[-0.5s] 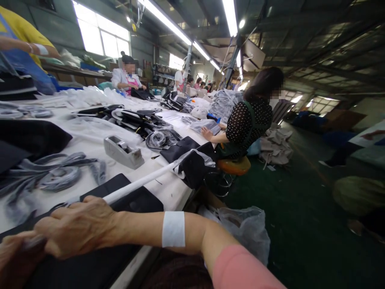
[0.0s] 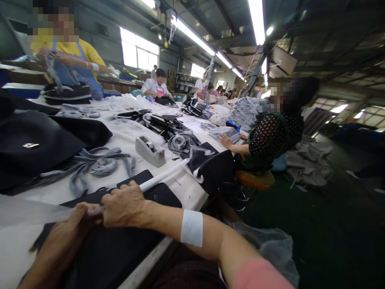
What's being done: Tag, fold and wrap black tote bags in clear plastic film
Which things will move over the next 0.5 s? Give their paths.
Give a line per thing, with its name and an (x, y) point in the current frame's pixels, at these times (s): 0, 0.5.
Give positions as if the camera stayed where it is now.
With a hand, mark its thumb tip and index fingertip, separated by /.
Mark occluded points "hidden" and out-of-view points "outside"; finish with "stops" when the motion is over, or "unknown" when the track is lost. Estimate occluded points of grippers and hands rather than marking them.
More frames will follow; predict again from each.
long piece of clear plastic film: (117, 202) (106, 203)
right hand: (97, 215)/(107, 204) (130, 195)/(134, 189)

